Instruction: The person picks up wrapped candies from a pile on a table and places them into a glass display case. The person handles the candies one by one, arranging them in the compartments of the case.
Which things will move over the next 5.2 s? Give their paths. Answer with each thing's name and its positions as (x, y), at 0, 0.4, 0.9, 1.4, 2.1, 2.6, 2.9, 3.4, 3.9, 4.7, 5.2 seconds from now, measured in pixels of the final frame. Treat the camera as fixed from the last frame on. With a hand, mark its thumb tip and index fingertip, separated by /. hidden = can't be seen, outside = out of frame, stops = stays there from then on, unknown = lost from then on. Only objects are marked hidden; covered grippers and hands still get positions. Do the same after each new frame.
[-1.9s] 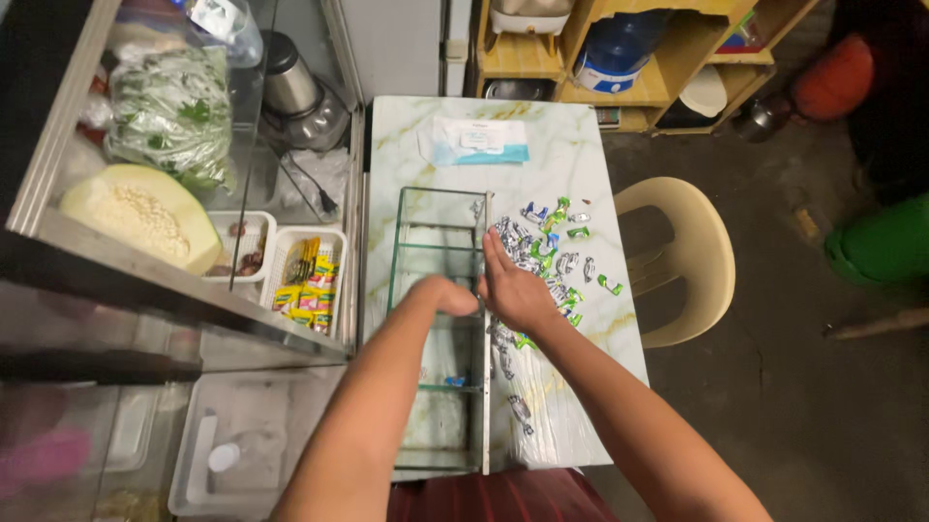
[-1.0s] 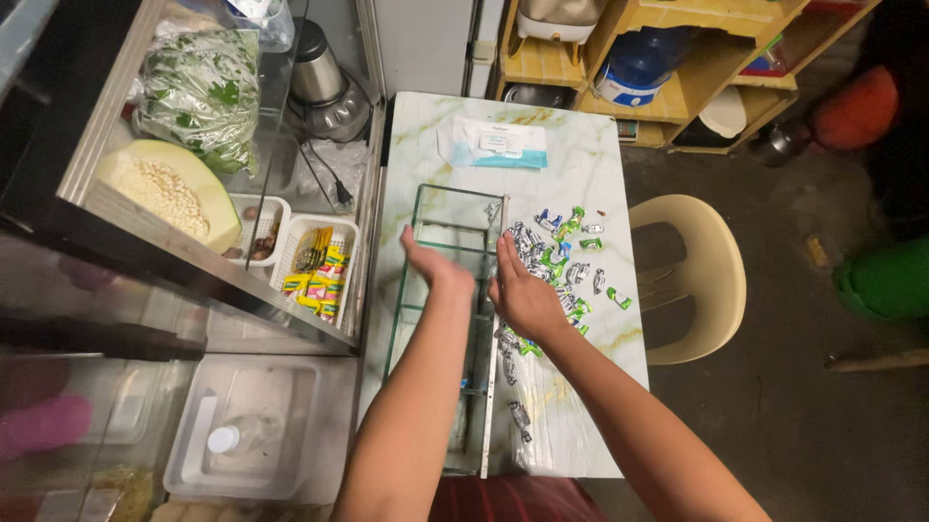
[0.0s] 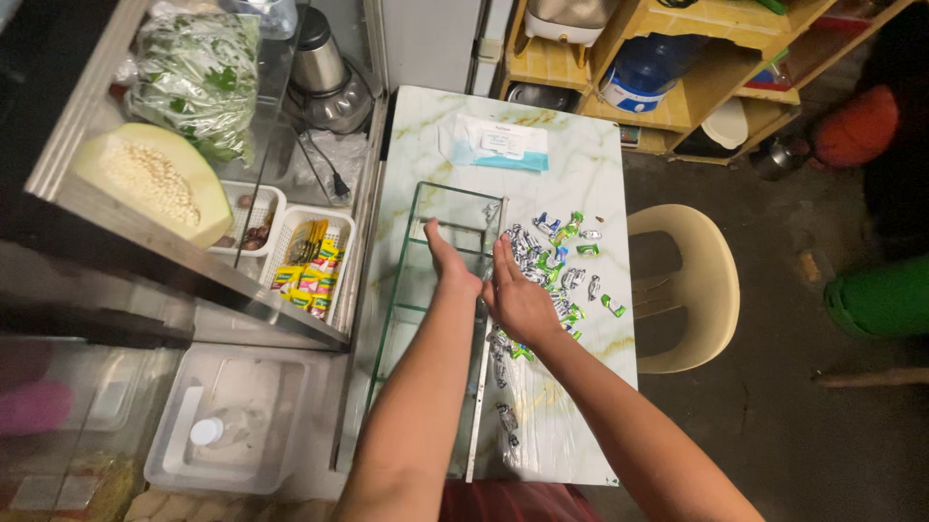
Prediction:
crumpled white wet wipe: hidden hidden (475, 244) hidden hidden hidden hidden hidden hidden (466, 213) hidden
left hand: (434, 216)/(449, 237) (432, 216)/(462, 215) (456, 227)/(453, 235) (487, 249)/(481, 256) (477, 266)/(464, 259) (475, 258)/(464, 260) (471, 261)/(461, 249) (483, 253)/(474, 259) (500, 220)/(505, 229) (454, 199)/(456, 190) (407, 240)/(405, 226)
right hand: (487, 286)/(504, 240) (483, 286)/(500, 241) (488, 287)/(504, 242) (493, 288)/(509, 240) (496, 289)/(511, 243) (495, 288)/(510, 243) (494, 287)/(510, 243) (495, 286)/(510, 242) (492, 286)/(507, 242) (466, 233)/(493, 190) (423, 209)/(418, 215)

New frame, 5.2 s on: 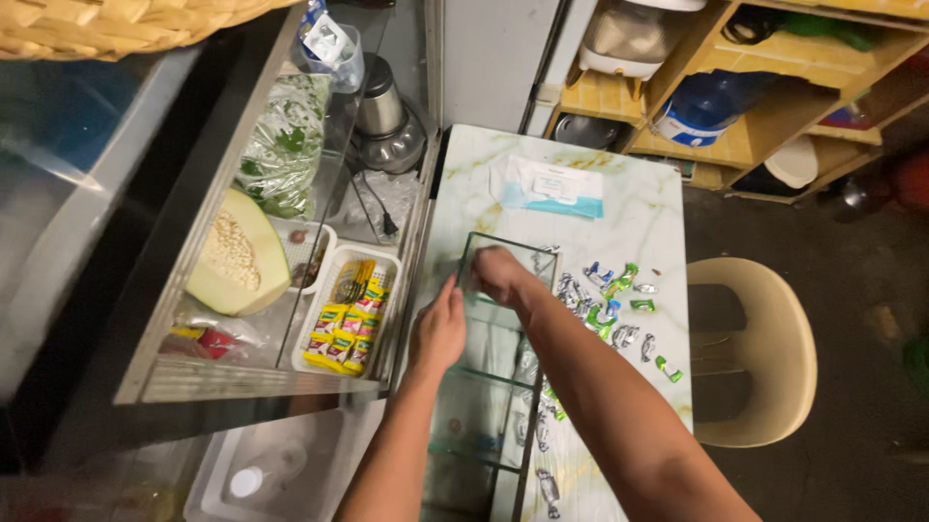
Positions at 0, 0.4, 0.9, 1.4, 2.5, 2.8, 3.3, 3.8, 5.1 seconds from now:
crumpled white wet wipe: hidden hidden hidden (507, 237) (649, 350) (652, 423) (645, 432) hidden (648, 440)
clear plastic wrapper: hidden hidden hidden hidden (608, 431) (608, 431) (608, 431) (624, 448) outside
left hand: (456, 294)/(454, 277) (454, 298)/(457, 272) (454, 299)/(455, 278) (455, 291)/(454, 276) (549, 438)/(548, 412) (624, 466)/(627, 438) (603, 493)/(606, 472) (585, 508)/(572, 469) (410, 506)/(401, 478)
right hand: (472, 257)/(466, 263) (464, 260)/(467, 261) (444, 244)/(437, 254) (532, 235)/(515, 233) (696, 365)/(680, 353) (691, 456)/(672, 433) (657, 466)/(657, 446) (632, 448)/(632, 441) (471, 508)/(463, 488)

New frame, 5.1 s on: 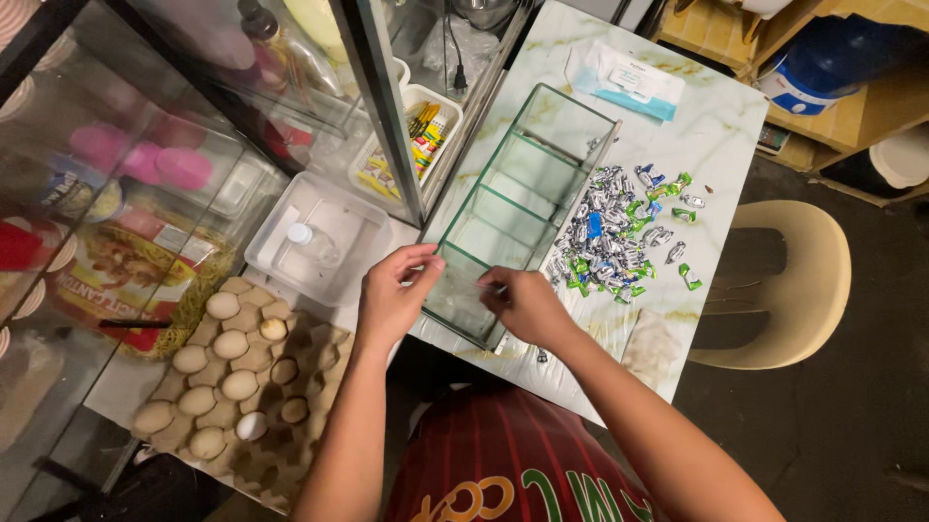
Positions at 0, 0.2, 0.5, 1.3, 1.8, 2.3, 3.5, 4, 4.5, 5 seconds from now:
clear plastic wrapper: (470, 302) (457, 300) (517, 296) stops
silver wrapped candy: hidden hidden hidden (572, 290) (575, 290) (563, 231) (497, 233) stops
silver wrapped candy: hidden hidden hidden hidden hidden hidden hidden (587, 234) (567, 237) (573, 238)
left hand: (440, 263)/(436, 248) (437, 263)/(434, 248) (434, 260)/(431, 246) (541, 294)/(542, 285) (539, 288)/(540, 280) (474, 254)/(473, 246) (507, 271)/(508, 262) (495, 263)/(497, 256) stops
right hand: (486, 299)/(483, 284) (478, 296)/(470, 281) (475, 296)/(473, 273) (626, 314)/(626, 303) (563, 295)/(577, 297) (551, 251)/(553, 253) (574, 268)/(578, 257) (572, 262)/(578, 252) (527, 260)/(525, 254) (547, 303)/(546, 280)

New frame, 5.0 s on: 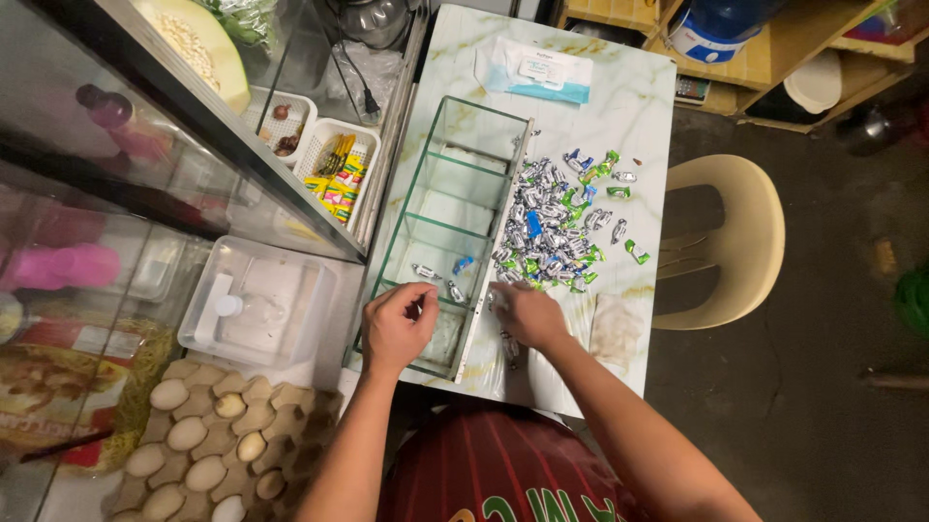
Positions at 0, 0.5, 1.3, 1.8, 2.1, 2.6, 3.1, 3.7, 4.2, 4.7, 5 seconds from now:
blue wrapped candy: (462, 264) (462, 264) (474, 262) (486, 258) (577, 269) (613, 264) stops
silver wrapped candy: (496, 297) (519, 276) (563, 272) (579, 273) (556, 277) (516, 285) (475, 293) stops
silver wrapped candy: hidden hidden hidden hidden hidden hidden (509, 289) (509, 289) (509, 289) (507, 287) (525, 265)
left hand: (432, 292)/(429, 286) (429, 289)/(427, 285) (460, 282)/(463, 274) (470, 263)/(461, 266) (551, 286)/(559, 273) (479, 284)/(482, 264) (456, 305)/(461, 292) stops
right hand: (501, 312)/(496, 289) (515, 284)/(521, 271) (561, 277)/(554, 266) (568, 279)/(559, 269) (556, 278)/(548, 269) (603, 292)/(606, 279) (519, 297)/(527, 279) (534, 259)/(526, 257) (519, 272)/(517, 271) (511, 310)/(512, 291) (515, 273)/(519, 274)

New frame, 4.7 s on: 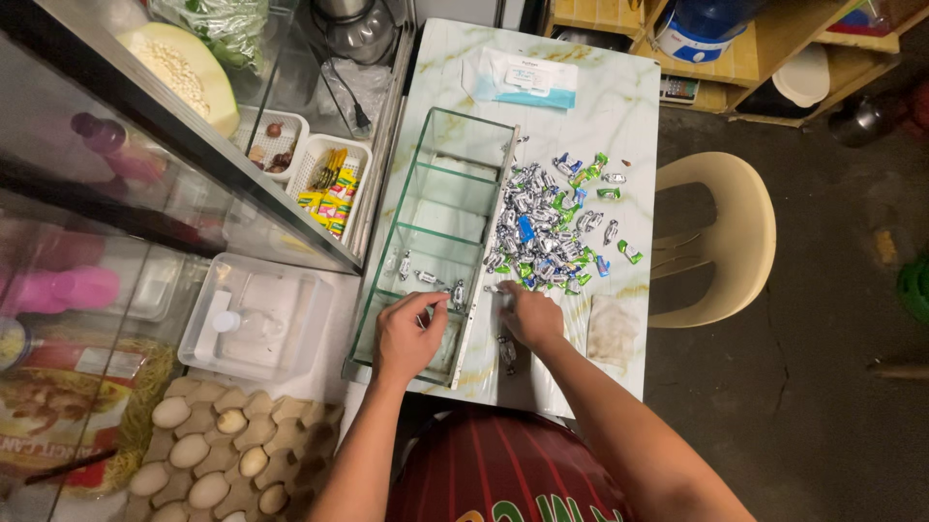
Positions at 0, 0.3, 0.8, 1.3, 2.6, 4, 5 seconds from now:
silver wrapped candy: (498, 289) (512, 266) (450, 282) (450, 282) (450, 282) hidden hidden
left hand: (442, 304)/(444, 294) (441, 306)/(442, 296) (444, 304)/(446, 295) (458, 308)/(459, 300) (476, 312)/(476, 302) stops
right hand: (504, 312)/(505, 293) (505, 274)/(510, 275) (544, 270)/(538, 269) (542, 276)/(556, 274) (561, 292)/(566, 276) (538, 280)/(549, 280) (509, 274)/(507, 256)

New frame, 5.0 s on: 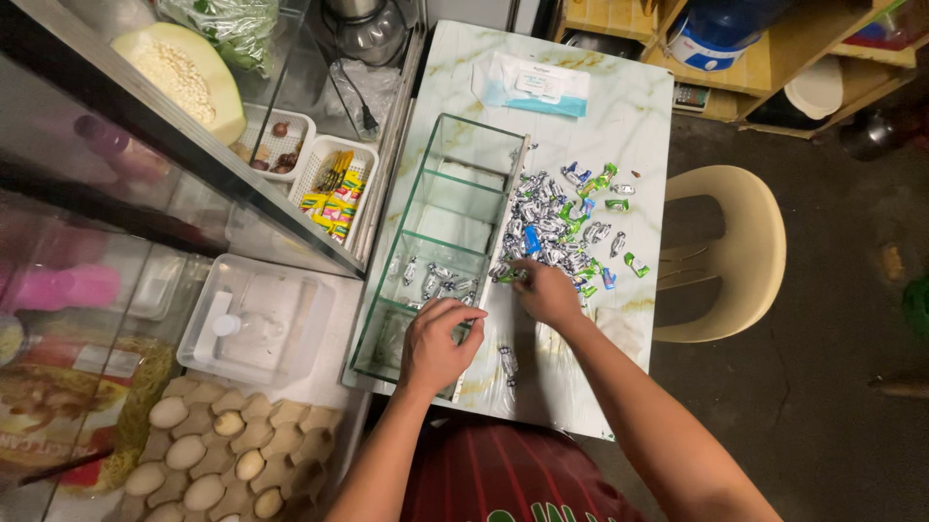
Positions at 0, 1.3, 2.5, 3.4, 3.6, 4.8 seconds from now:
left hand: (479, 322)/(481, 316) (477, 323)/(481, 316) (478, 350)/(470, 346) (477, 349)/(472, 338) stops
right hand: (515, 284)/(513, 265) (515, 259)/(525, 269) (522, 259)/(519, 264) (497, 296)/(507, 291) (513, 287)/(518, 292) (554, 264)/(560, 267)

